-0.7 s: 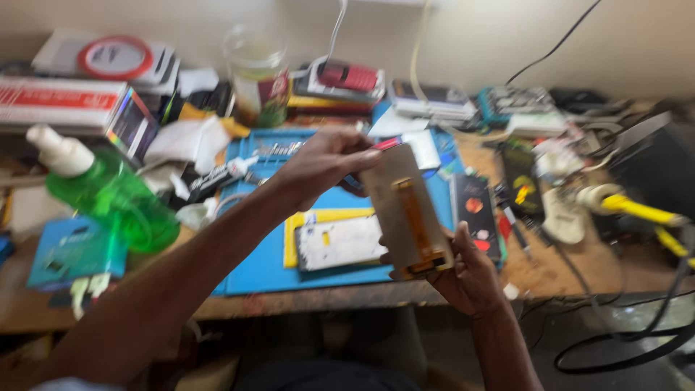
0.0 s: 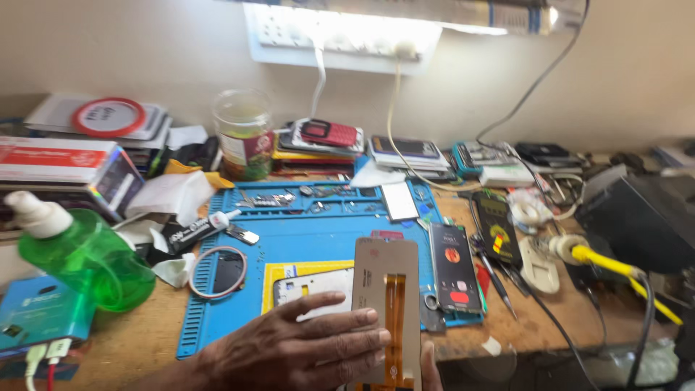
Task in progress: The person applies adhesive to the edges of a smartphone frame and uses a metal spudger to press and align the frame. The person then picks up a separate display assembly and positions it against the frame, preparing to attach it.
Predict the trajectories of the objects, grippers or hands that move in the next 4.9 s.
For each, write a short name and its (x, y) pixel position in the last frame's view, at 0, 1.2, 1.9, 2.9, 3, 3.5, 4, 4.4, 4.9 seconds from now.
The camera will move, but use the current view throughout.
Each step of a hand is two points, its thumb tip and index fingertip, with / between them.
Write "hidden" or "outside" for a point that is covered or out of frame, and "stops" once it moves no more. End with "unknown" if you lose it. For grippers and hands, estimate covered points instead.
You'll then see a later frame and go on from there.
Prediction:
smartphone frame: (317, 293) (320, 269) (341, 244) (310, 237) (307, 237) (295, 248) (296, 251) (298, 252) (310, 254)
display assembly with orange flex cable: (388, 313) (452, 299) (417, 250) (406, 212) (405, 219) (387, 237) (386, 244) (376, 245) (366, 249)
left hand: (333, 380)/(362, 355) (296, 303)/(309, 234) (340, 291)/(313, 233) (243, 232)/(298, 212) (241, 234)/(298, 213) (253, 251)/(287, 225) (272, 262)/(291, 228) (285, 269)/(297, 226) (304, 277)/(309, 232)
right hand: (454, 344)/(395, 295) (472, 336)/(447, 281) (436, 271)/(416, 235) (408, 241)/(401, 209) (404, 258)/(406, 219) (383, 290)/(398, 229) (382, 297)/(402, 234) (377, 302)/(396, 234) (368, 302)/(379, 232)

